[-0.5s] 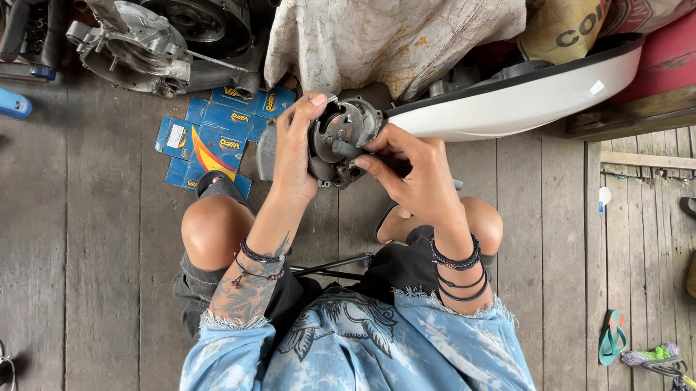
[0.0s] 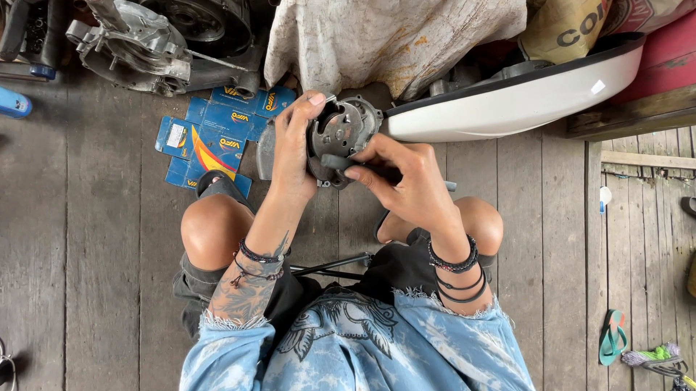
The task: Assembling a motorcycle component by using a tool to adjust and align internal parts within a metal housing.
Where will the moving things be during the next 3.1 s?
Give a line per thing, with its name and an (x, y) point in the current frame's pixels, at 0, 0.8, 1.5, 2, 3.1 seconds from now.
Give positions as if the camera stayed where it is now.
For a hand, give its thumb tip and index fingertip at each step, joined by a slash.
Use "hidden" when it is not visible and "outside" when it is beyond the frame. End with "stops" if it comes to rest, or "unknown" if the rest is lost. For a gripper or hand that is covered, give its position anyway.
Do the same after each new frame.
small dark gray tool: (336, 162) (335, 160) (336, 159) (346, 146) (343, 138)
left hand: (322, 100)/(324, 113) (321, 100)/(323, 112) (321, 99)/(324, 111) (322, 97)/(324, 110) (317, 94)/(316, 101)
right hand: (351, 170)/(359, 165) (350, 168)/(358, 163) (352, 166)/(359, 163) (357, 154)/(365, 151) (352, 149)/(366, 151)

